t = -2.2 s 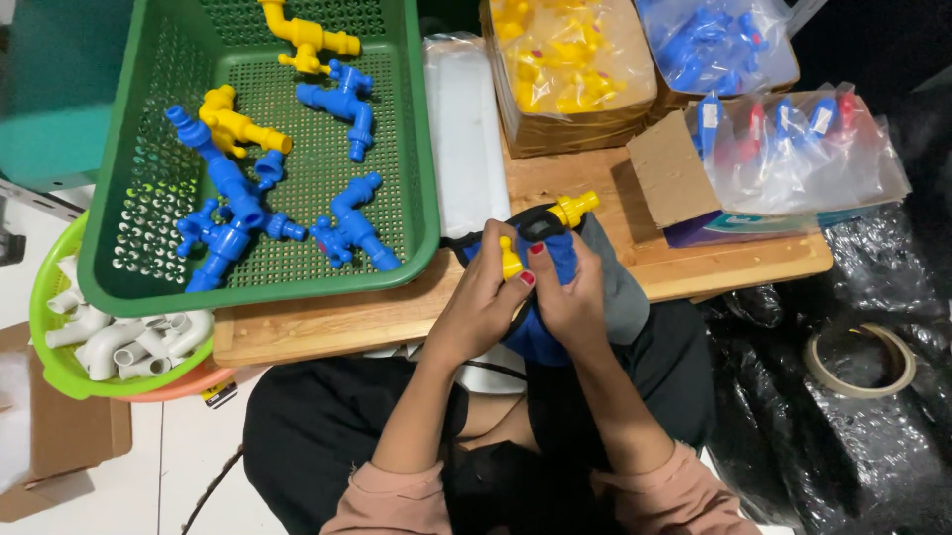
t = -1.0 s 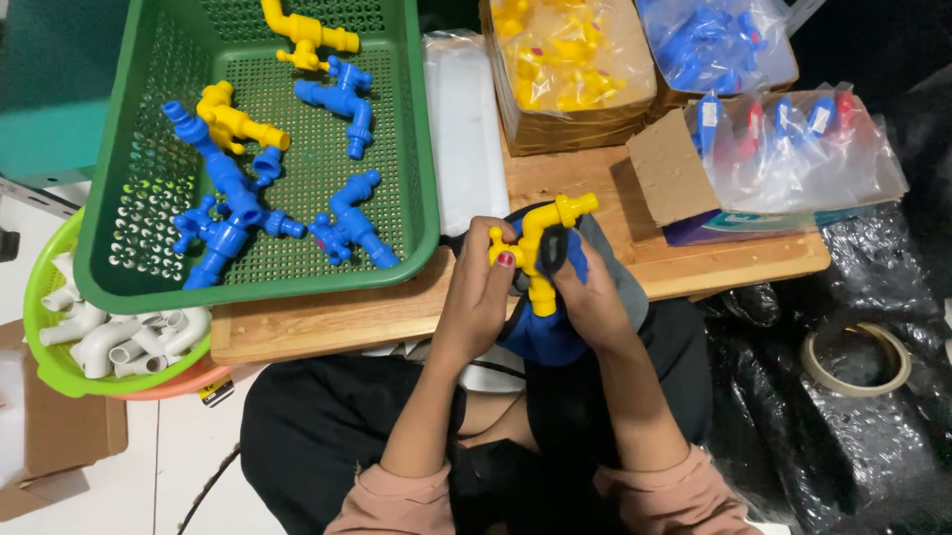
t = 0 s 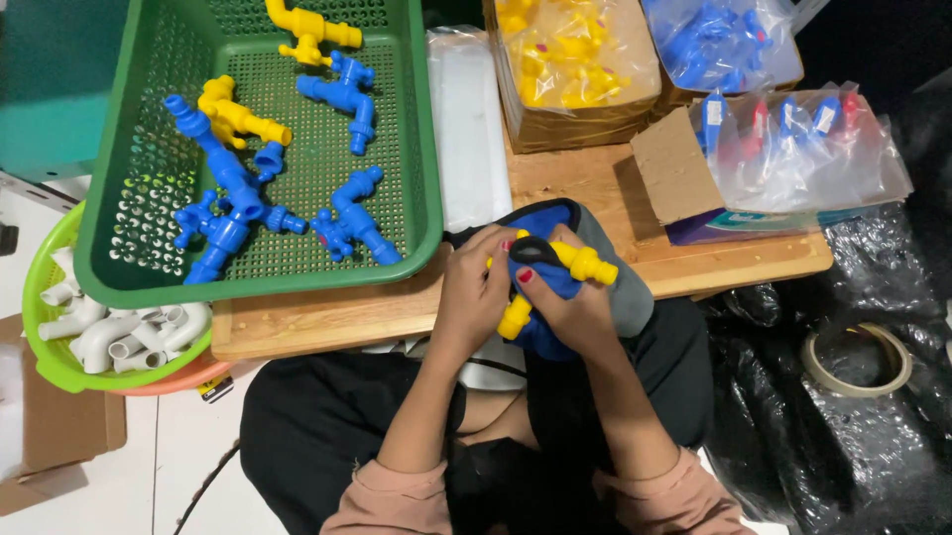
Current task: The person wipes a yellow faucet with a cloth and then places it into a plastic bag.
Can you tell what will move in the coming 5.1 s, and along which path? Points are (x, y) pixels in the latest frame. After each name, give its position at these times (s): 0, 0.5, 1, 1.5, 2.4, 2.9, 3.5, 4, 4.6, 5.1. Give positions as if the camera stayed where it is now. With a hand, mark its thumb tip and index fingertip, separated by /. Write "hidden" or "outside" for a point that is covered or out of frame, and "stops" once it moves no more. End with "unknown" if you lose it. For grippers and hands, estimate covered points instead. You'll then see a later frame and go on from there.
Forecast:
yellow plastic faucet: (544, 267) (528, 268) (535, 258) (535, 254) (525, 257) (530, 257) (518, 246) stops
left hand: (500, 234)/(531, 240) (491, 235)/(513, 253) (517, 259)/(530, 213) (480, 251)/(519, 240) (435, 238)/(516, 242) (499, 266)/(517, 216) (482, 235)/(521, 268) (483, 236)/(508, 282) stops
right hand: (513, 278)/(530, 255) (512, 298)/(530, 268) (561, 240)/(552, 242) (517, 276)/(538, 249) (533, 267)/(538, 250) (548, 228)/(554, 253) (521, 267)/(536, 244) (544, 249)/(543, 247) (532, 253)/(541, 233) (539, 246)/(543, 238)

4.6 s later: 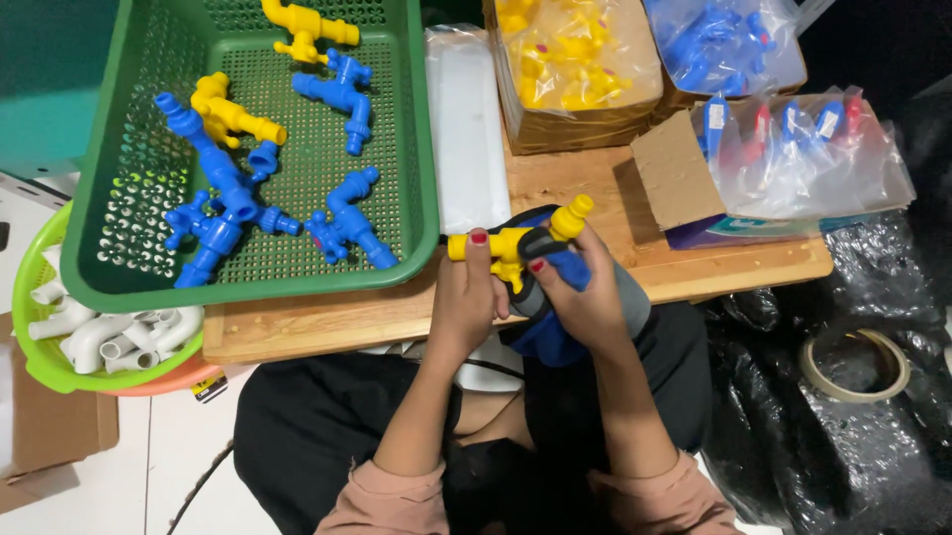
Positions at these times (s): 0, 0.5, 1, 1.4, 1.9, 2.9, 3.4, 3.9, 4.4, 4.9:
yellow plastic faucet: (513, 244) (516, 248) (515, 245) (510, 241) (517, 239) (515, 248) (519, 253) (528, 245) (549, 232) (558, 233)
left hand: (473, 237)/(506, 287) (475, 238)/(506, 290) (476, 228)/(506, 299) (468, 225)/(504, 304) (469, 226)/(498, 308) (480, 230)/(503, 310) (488, 236)/(507, 314) (487, 241)/(504, 201) (534, 291)/(520, 199) (548, 287)/(537, 210)
right hand: (531, 256)/(540, 235) (538, 248)/(542, 240) (509, 252)/(535, 246) (515, 281)/(538, 240) (514, 264)/(538, 235) (551, 240)/(552, 242) (552, 236)/(554, 248) (550, 259)/(554, 225) (543, 258)/(594, 200) (559, 228)/(595, 210)

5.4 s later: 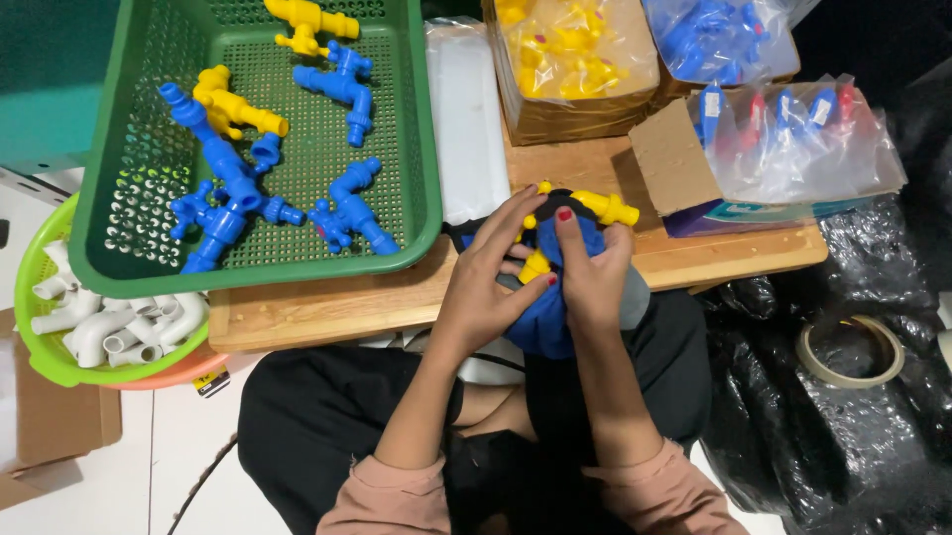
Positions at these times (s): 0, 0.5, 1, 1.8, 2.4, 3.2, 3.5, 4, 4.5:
yellow plastic faucet: (559, 223) (558, 231) (556, 237) (549, 234) (550, 225) (548, 227) (543, 238) (554, 227) (553, 229)
left hand: (551, 275)/(544, 194) (562, 279)/(557, 202) (548, 278)/(533, 176) (549, 276)/(537, 205) (537, 279)/(523, 191) (540, 278)/(525, 203) (551, 281)/(527, 211) (529, 291)/(529, 204) (515, 268)/(526, 203)
right hand: (565, 208)/(581, 215) (597, 197)/(594, 224) (565, 228)/(580, 213) (550, 223)/(565, 217) (532, 241)/(559, 214) (545, 256)/(564, 205) (568, 200)/(569, 220) (539, 244)/(589, 188) (513, 260)/(593, 178)

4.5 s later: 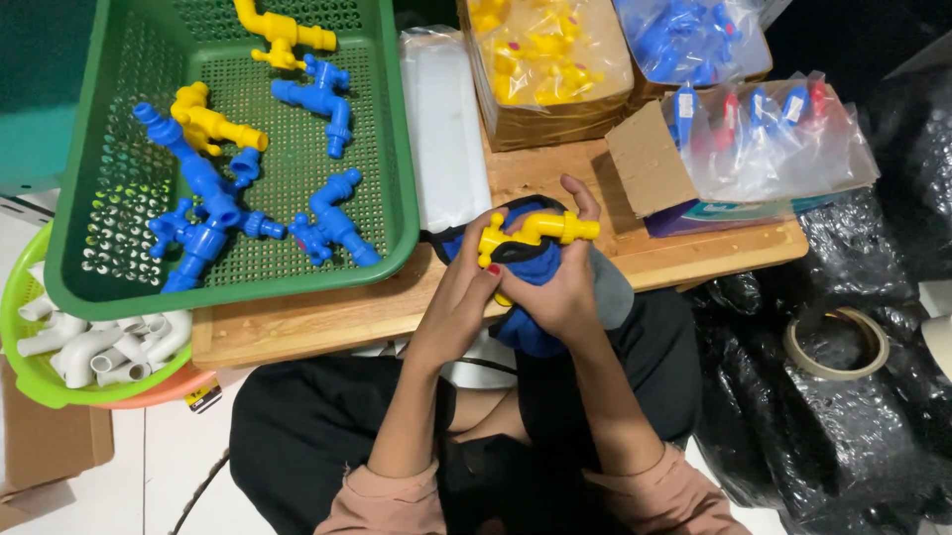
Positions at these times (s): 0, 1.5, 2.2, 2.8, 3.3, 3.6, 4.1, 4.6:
yellow plastic faucet: (530, 232) (524, 238) (538, 246) (515, 231) (500, 253) (508, 267) (525, 270) (522, 275)
blue and gray cloth: (541, 275) (543, 285) (544, 277) (550, 288) (582, 269) (588, 241) (587, 249) (580, 253)
left hand: (493, 272)/(502, 206) (480, 251)/(502, 201) (541, 291)/(529, 205) (458, 249)/(476, 211) (424, 240)/(488, 215) (426, 242)/(498, 228) (462, 244)/(508, 228) (484, 236)/(510, 231)
right hand: (492, 263)/(567, 179) (504, 275)/(544, 198) (533, 231)/(547, 228) (512, 263)/(539, 205) (602, 298)/(637, 241) (589, 249)/(629, 258) (536, 209)/(532, 202) (529, 298)/(538, 226)

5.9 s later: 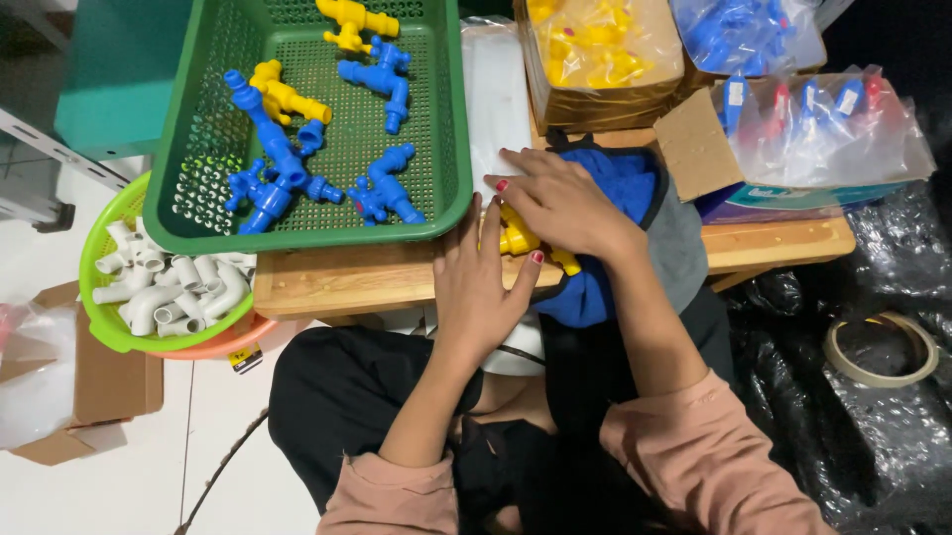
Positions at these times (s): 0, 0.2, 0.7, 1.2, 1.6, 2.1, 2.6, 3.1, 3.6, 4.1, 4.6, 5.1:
clear plastic bag: (497, 119) (500, 117) (559, 87) (562, 157) (588, 298) (596, 348) (582, 257) (576, 284) (562, 316) (595, 356) (566, 367) (544, 353)
left hand: (539, 260)/(496, 204) (541, 263)/(501, 205) (562, 288)/(517, 203) (558, 316)/(474, 224) (526, 336)/(494, 274) (500, 332)/(496, 325) (482, 335)/(510, 340) (497, 328)/(513, 342) (461, 333)/(480, 344) (452, 347)/(381, 272) (535, 357)/(544, 356) (522, 357)/(520, 337)
right hand: (502, 185)/(491, 191) (501, 181)/(499, 156) (618, 144)/(617, 105) (679, 210)/(654, 179) (679, 323)/(658, 308) (732, 350)/(682, 332) (717, 394)/(754, 283) (651, 339)/(681, 279) (666, 315)/(686, 291) (668, 313)/(655, 315) (589, 365)/(588, 303) (519, 257)/(512, 210)

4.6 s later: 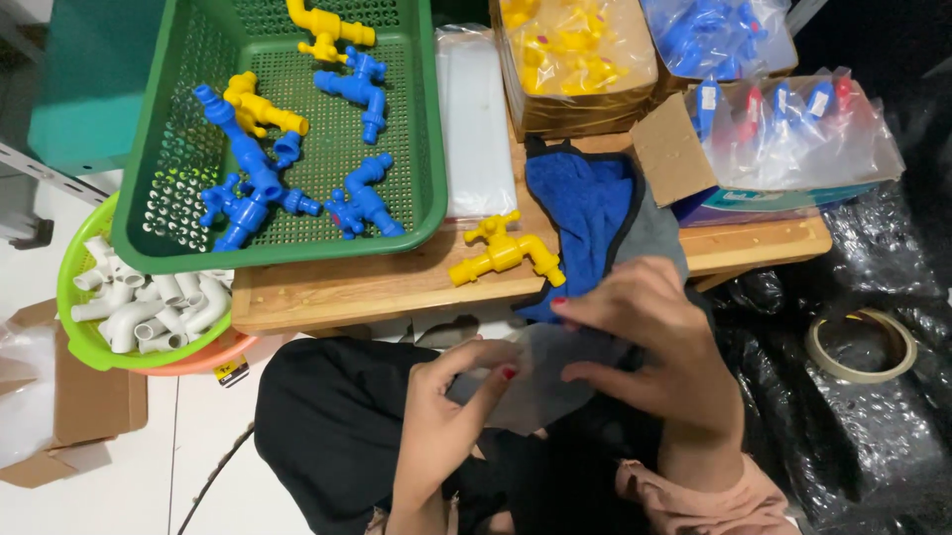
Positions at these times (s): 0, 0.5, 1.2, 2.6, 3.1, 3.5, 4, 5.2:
yellow plastic faucet: (506, 253) (500, 253) (569, 212) (595, 313) (596, 296) (615, 296) (612, 302) (516, 354)
clear plastic bag: (538, 374) (520, 359) (510, 362) (500, 352) (512, 350) (514, 349) (515, 351) (518, 399)
left hand: (509, 364)/(518, 363) (498, 365)/(496, 344) (491, 351)/(488, 335) (490, 353)/(499, 338) (497, 349)/(498, 332) (499, 352)/(498, 335) (503, 352)/(502, 338) (517, 386)/(512, 354)
right hand: (560, 373)/(557, 311) (495, 264)/(486, 217) (599, 208)/(599, 170) (623, 326)/(638, 313) (630, 306)/(636, 290) (646, 305)/(656, 288) (646, 315)/(654, 297) (553, 392)/(549, 341)

